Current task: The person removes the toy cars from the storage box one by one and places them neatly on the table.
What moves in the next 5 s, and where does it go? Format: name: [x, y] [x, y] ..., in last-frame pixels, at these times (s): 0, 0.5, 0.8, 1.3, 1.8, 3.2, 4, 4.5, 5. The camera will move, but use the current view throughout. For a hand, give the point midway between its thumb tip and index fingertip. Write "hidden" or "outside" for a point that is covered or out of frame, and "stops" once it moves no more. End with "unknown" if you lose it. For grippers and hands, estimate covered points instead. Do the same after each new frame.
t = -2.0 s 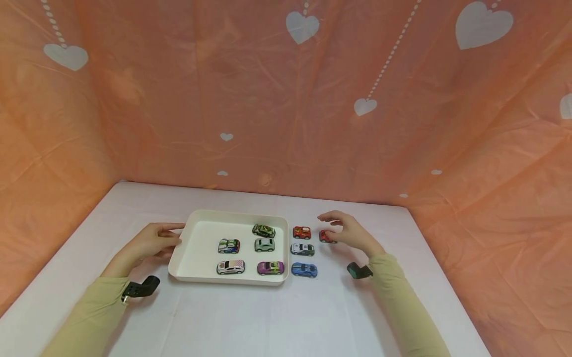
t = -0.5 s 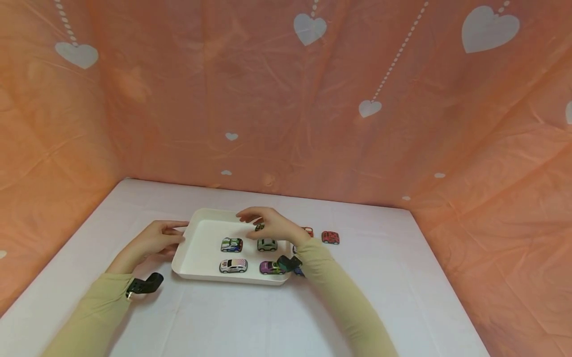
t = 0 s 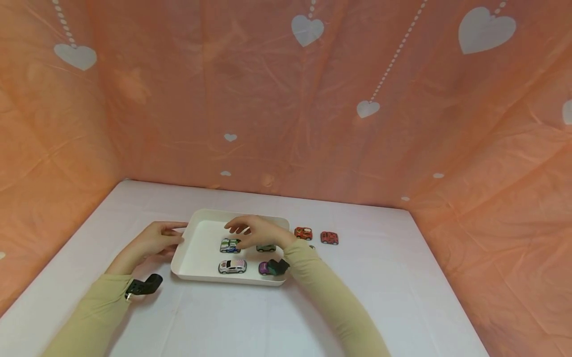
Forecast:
blue, green and white striped toy car: [231, 245] [231, 245] [231, 245] [231, 246] [231, 246] [250, 239] [297, 240] [323, 247] [331, 252]
right hand: [227, 238] [225, 244] [225, 246] [225, 246] [226, 247] [246, 241] [294, 242] [320, 249] [330, 253]

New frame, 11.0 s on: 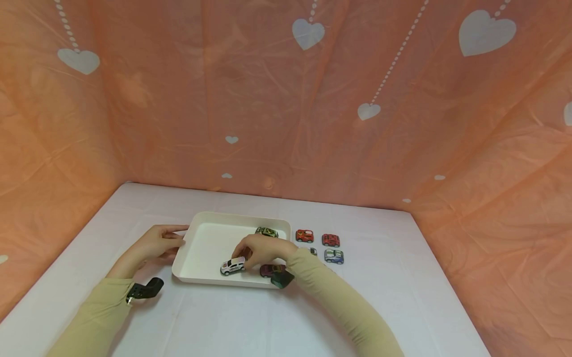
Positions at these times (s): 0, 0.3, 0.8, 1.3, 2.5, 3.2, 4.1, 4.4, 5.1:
white and pink toy car: [233, 266] [234, 266] [246, 255] [275, 254] [335, 268] [340, 275] stops
right hand: [235, 264] [236, 264] [249, 255] [277, 253] [338, 270] [344, 277] stops

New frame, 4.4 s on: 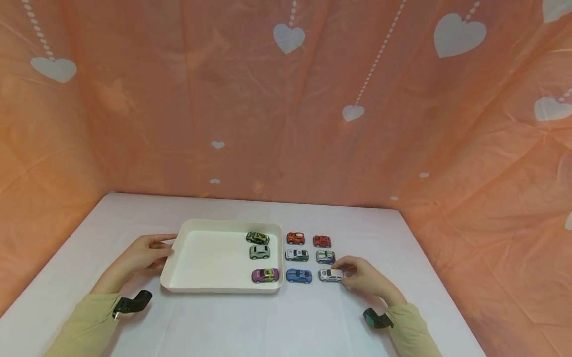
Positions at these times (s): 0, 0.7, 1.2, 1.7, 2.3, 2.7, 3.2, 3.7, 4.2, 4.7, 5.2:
right hand: [334, 276] [333, 276] [322, 251] [280, 230] [255, 230] [252, 233] [252, 235] [254, 238] [254, 239] [256, 237] [262, 231]

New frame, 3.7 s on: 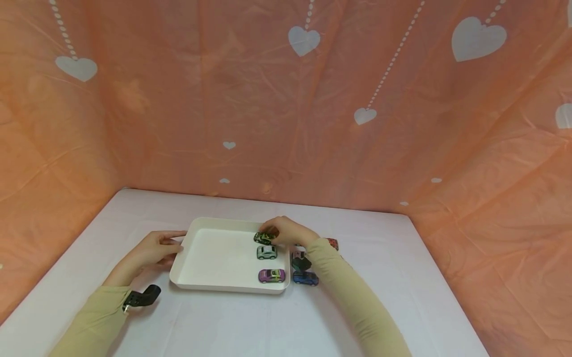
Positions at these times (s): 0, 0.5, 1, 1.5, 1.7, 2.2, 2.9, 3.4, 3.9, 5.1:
green and black patterned toy car: [265, 238] [264, 238] [264, 239] [272, 230] [279, 227] [308, 227] [344, 234] [354, 243] stops
right hand: [262, 239] [262, 239] [264, 237] [270, 231] [278, 229] [306, 228] [343, 235] [353, 244] [354, 247] [334, 234]

